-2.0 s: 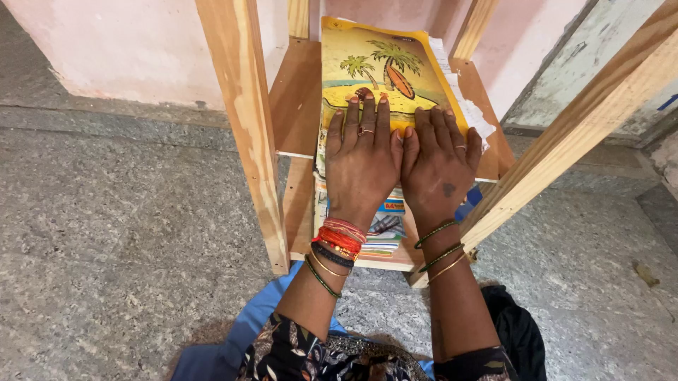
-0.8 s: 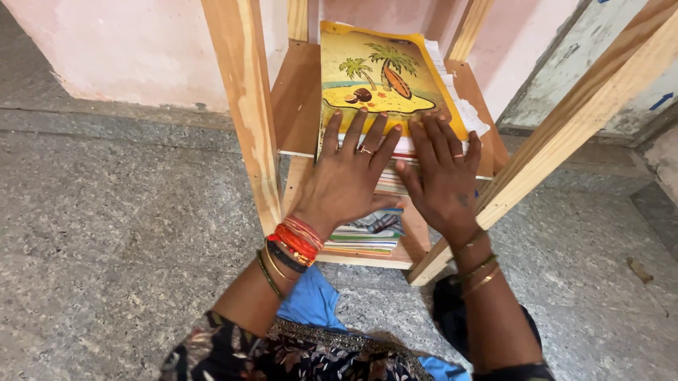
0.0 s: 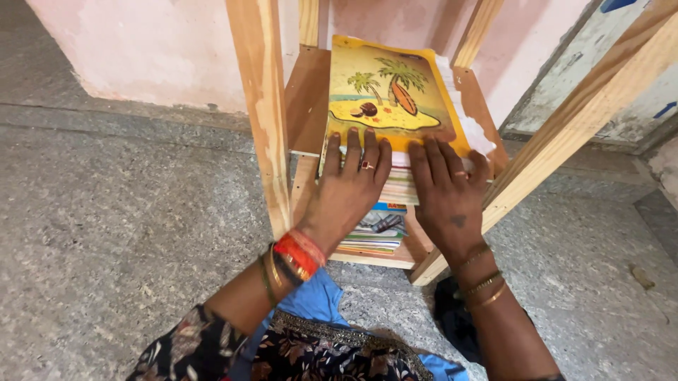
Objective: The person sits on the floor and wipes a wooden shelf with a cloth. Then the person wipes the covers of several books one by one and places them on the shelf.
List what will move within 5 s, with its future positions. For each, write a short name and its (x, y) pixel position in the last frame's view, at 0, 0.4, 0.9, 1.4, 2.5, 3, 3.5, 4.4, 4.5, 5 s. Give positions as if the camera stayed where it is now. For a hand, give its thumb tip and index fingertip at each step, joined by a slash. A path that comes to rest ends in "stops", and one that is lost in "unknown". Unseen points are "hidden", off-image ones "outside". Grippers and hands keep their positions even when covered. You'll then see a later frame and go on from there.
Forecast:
stack of notebooks with yellow palm-tree cover: (393, 108) (393, 135) (400, 141) (401, 153) (353, 304) (357, 313) (347, 300) (336, 354) (336, 351) (346, 354)
left hand: (373, 172)/(379, 138) (331, 153)/(346, 159) (338, 159)/(358, 164) (341, 204)/(341, 178) (324, 315)/(299, 269) (319, 330)/(309, 290) (316, 308)/(307, 282) (303, 337)/(285, 338) (303, 336)/(287, 324) (311, 348)/(305, 329)
right hand: (431, 177)/(420, 142) (438, 223)/(424, 185) (521, 212)/(502, 197) (486, 201)/(465, 190) (385, 320)/(382, 311) (383, 312)/(381, 294) (385, 306)/(383, 285) (371, 348)/(378, 340) (370, 347)/(382, 336) (381, 357)/(402, 337)

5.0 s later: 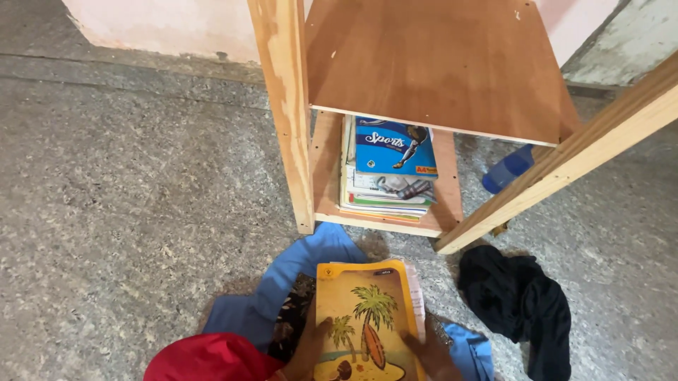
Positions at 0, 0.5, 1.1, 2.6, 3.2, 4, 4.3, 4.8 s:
stack of notebooks with yellow palm-tree cover: (366, 330) (364, 330) (367, 332) (372, 317) stops
grey checked cloth: (400, 187) (400, 187) (400, 187) (414, 197) (487, 35) (482, 61) (388, 57) (337, 49)
left hand: (328, 321)/(322, 300) (327, 324)/(316, 297) (332, 324)/(315, 295) (392, 206)/(402, 179) (376, 97)/(380, 60) (391, 81)/(370, 49) (409, 85)/(383, 34) (405, 102)/(383, 74)
right hand: (402, 331)/(423, 310) (373, 329)/(388, 283) (343, 289)/(358, 271) (472, 223)/(428, 204) (512, 15)/outside (464, 61)/(473, 54) (387, 72)/(380, 59) (318, 57)/(301, 33)

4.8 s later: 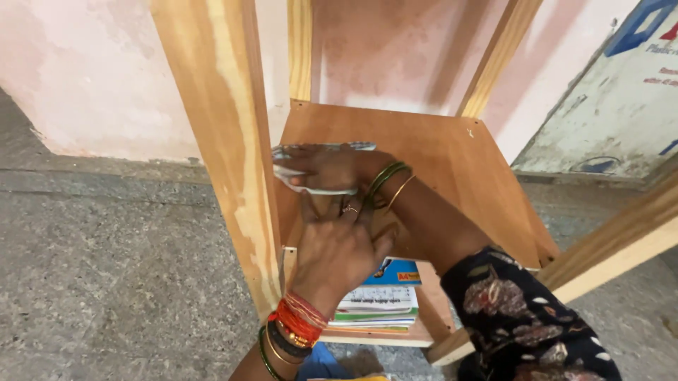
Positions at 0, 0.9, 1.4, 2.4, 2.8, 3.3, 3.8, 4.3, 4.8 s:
grey checked cloth: (318, 167) (412, 132) (378, 172) (493, 232) (395, 233) (413, 238) (429, 211) (319, 178) (425, 185)
left hand: (390, 232)/(365, 200) (388, 225)/(365, 192) (374, 212)/(364, 164) (372, 200)/(359, 178) (360, 204)/(365, 177) (398, 234)/(396, 214) (477, 252)/(467, 232) (365, 191)/(335, 161) (463, 209)/(453, 171)
right hand: (300, 181)/(282, 156) (373, 133)/(372, 117) (365, 199)/(359, 172) (479, 244)/(488, 220) (363, 245)/(357, 212) (479, 219)/(479, 210) (493, 211)/(493, 206) (502, 205)/(510, 190) (526, 203)/(535, 188)

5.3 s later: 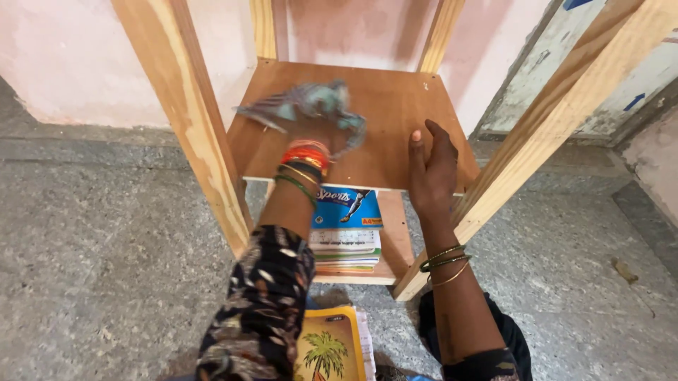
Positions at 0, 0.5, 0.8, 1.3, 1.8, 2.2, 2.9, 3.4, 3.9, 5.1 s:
grey checked cloth: (307, 111) (344, 157) (290, 150) (318, 153) (337, 146) (263, 124) (362, 160) (306, 161) (317, 130) (267, 118)
left hand: (360, 129)/(341, 104) (356, 194)/(372, 176) (306, 179)/(301, 168) (325, 187)/(332, 174) (391, 169)/(390, 146) (302, 124)/(282, 105) (413, 187)/(421, 173) (365, 201)/(358, 156) (362, 147)/(348, 132) (309, 114)/(288, 100)
right hand: (415, 135)/(430, 122) (422, 136)/(436, 120) (415, 137)/(423, 121) (409, 139)/(417, 125) (406, 139)/(412, 128) (398, 139)/(408, 129) (425, 133)/(435, 117) (422, 134)/(428, 117) (386, 155)/(411, 125) (395, 189)/(397, 177)

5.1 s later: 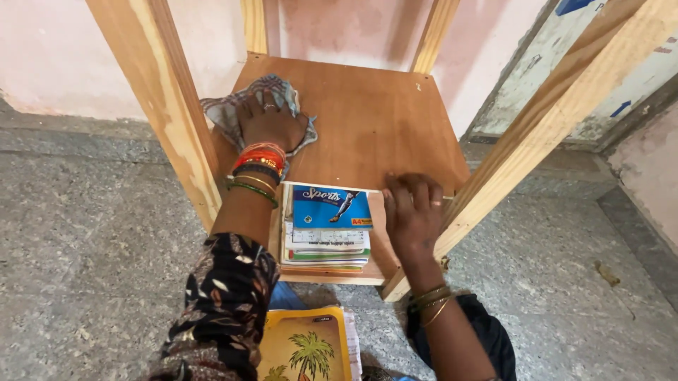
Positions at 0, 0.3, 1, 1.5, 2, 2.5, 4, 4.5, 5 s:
grey checked cloth: (260, 114) (298, 119) (415, 154) (348, 157) (287, 156) (334, 155) (259, 109) (314, 130) (280, 131)
left hand: (303, 112)/(282, 97) (353, 120)/(339, 107) (458, 196)/(464, 179) (381, 194)/(389, 173) (328, 160)/(314, 134) (401, 150)/(395, 129) (286, 94)/(253, 80) (397, 151)/(392, 119) (323, 151)/(321, 137)
right hand: (387, 192)/(390, 179) (388, 203)/(392, 190) (427, 215)/(437, 198) (400, 185)/(416, 165) (392, 165)/(402, 152) (398, 155)/(403, 153) stops

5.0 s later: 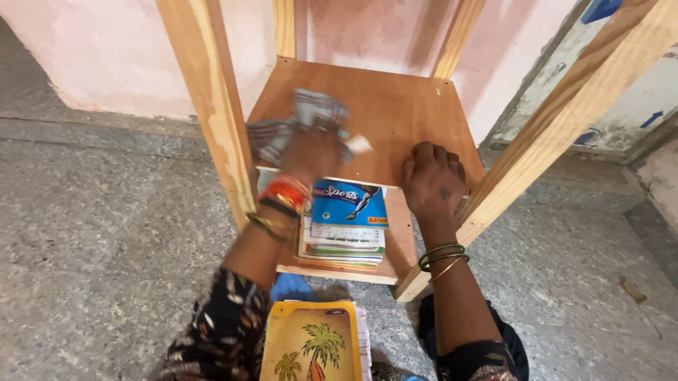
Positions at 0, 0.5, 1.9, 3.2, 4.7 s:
grey checked cloth: (302, 129) (277, 144) (376, 149) (417, 149) (400, 163)
left hand: (341, 150)/(340, 137) (301, 174)/(284, 143) (340, 125)/(328, 112) (302, 106)/(286, 93) (295, 107)/(300, 96)
right hand: (412, 158)/(417, 155) (414, 159)/(419, 155) (415, 146)/(436, 124) (388, 150)/(404, 124) (377, 165)/(379, 137)

